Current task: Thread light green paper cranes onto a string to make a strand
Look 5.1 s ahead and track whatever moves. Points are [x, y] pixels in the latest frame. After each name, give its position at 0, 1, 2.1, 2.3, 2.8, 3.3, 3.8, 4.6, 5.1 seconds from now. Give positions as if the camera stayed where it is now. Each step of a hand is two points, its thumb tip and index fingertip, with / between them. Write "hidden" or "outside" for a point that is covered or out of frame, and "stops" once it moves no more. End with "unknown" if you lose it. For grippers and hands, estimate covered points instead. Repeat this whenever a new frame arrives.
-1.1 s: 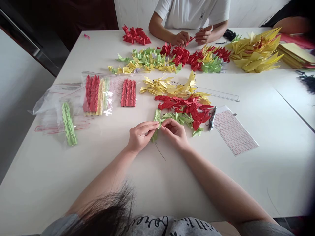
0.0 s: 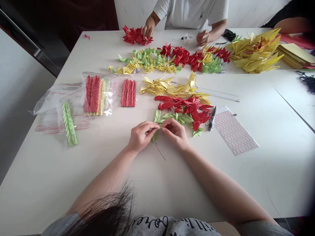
left hand: [157, 128]/[160, 128] [158, 127]/[157, 130] [156, 125]/[155, 128] [158, 126]/[155, 131] [159, 128]/[158, 127] [156, 125]/[155, 133] [154, 123]/[161, 131] [160, 131]/[163, 127] [157, 133]/[158, 125]
right hand: [162, 127]/[163, 129] [161, 128]/[162, 130] [160, 127]/[162, 131] [157, 130]/[161, 134] [162, 126]/[160, 129] [160, 131]/[158, 125] [157, 133]/[159, 132] [178, 116]/[177, 120] [187, 112]/[185, 118]

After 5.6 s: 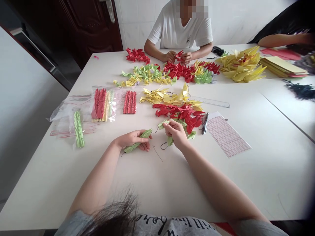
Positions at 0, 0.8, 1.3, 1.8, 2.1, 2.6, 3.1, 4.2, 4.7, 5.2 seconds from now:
strand of light green paper cranes on black string: [142, 139] [139, 143] [149, 146] [145, 138] [144, 139] [146, 137] stops
left hand: [151, 140]/[152, 140] [152, 134]/[148, 136] [155, 136]/[154, 133] [153, 132]/[152, 139] [153, 130]/[150, 139] [154, 136]/[148, 140] [155, 140]/[147, 143] stops
right hand: [164, 123]/[167, 128] [163, 127]/[164, 130] [155, 129]/[160, 134] [162, 125]/[166, 130] [163, 125]/[166, 130] [159, 127]/[162, 133] [165, 123]/[168, 131] [161, 124]/[164, 131] [161, 124]/[164, 131] [161, 126]/[164, 133]

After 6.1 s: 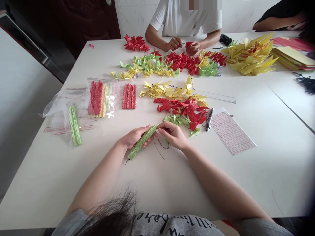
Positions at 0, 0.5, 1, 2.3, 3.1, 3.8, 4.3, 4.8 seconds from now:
strand of light green paper cranes on black string: [142, 142] [142, 142] [140, 144] [138, 141] [136, 141] [138, 142] stops
left hand: [152, 124]/[155, 137] [154, 126]/[153, 139] [156, 129]/[158, 139] [152, 131]/[153, 130] [147, 128]/[149, 130] [150, 128]/[153, 124] [150, 130]/[153, 128] [151, 131]/[155, 125]
right hand: [158, 129]/[158, 132] [168, 120]/[168, 123] [169, 120]/[168, 123] [160, 128]/[160, 128] [163, 155]/[158, 156] [160, 130]/[157, 133] [161, 129]/[163, 135] [164, 123]/[173, 133]

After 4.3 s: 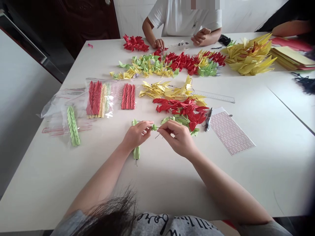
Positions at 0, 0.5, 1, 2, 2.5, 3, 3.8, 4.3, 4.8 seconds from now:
strand of light green paper cranes on black string: [137, 143] [138, 142] [142, 139] [141, 143] [140, 145] [140, 146] [142, 149] [142, 143] [143, 141]
left hand: [149, 130]/[152, 128] [151, 131]/[155, 126] [155, 134]/[157, 131] [152, 127]/[153, 123] [154, 129]/[155, 127] [158, 133]/[157, 130] [154, 127]/[154, 124] [150, 123]/[150, 122] [156, 128]/[154, 127]
right hand: [161, 130]/[162, 135] [163, 123]/[172, 133] [158, 134]/[163, 138] [153, 129]/[160, 138] [152, 131]/[158, 138] [158, 134]/[162, 133] [155, 133]/[157, 136] [153, 134]/[158, 133] [161, 128]/[162, 132]

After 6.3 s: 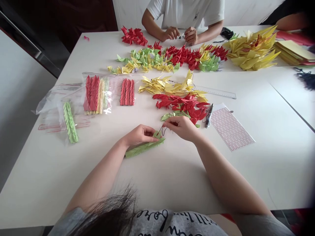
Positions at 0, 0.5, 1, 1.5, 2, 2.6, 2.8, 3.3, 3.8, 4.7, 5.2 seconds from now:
left hand: [160, 141]/[161, 139] [161, 141]/[162, 137] [161, 141]/[161, 136] [159, 138]/[161, 130] [159, 139]/[161, 130] [159, 139]/[161, 132] [159, 139]/[161, 132] [159, 139]/[160, 131] [160, 140]/[160, 134] [160, 134]/[156, 131] [159, 135]/[158, 128]
right hand: [165, 123]/[164, 127] [171, 120]/[167, 106] [167, 121]/[161, 113] [169, 118]/[169, 115] [163, 124]/[163, 124] [162, 127]/[159, 128] [161, 129]/[158, 130] [160, 126]/[159, 127] [160, 122]/[161, 123] [162, 119]/[165, 120] [162, 118]/[165, 120]

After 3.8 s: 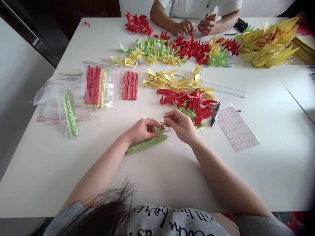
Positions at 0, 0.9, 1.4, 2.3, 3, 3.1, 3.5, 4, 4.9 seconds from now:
left hand: [163, 138]/[163, 131] [163, 131]/[159, 128] [162, 132]/[161, 125] [162, 132]/[161, 126] [162, 132]/[162, 126] [162, 133]/[162, 126] [163, 133]/[161, 127] [162, 136]/[161, 134] [164, 133]/[159, 129]
right hand: [164, 119]/[165, 119] [166, 115]/[169, 117] [167, 114]/[169, 117] [165, 115]/[169, 118] [166, 115]/[169, 117] [166, 114]/[169, 117] [166, 115]/[168, 118] [164, 118]/[166, 120] [172, 111]/[174, 114]

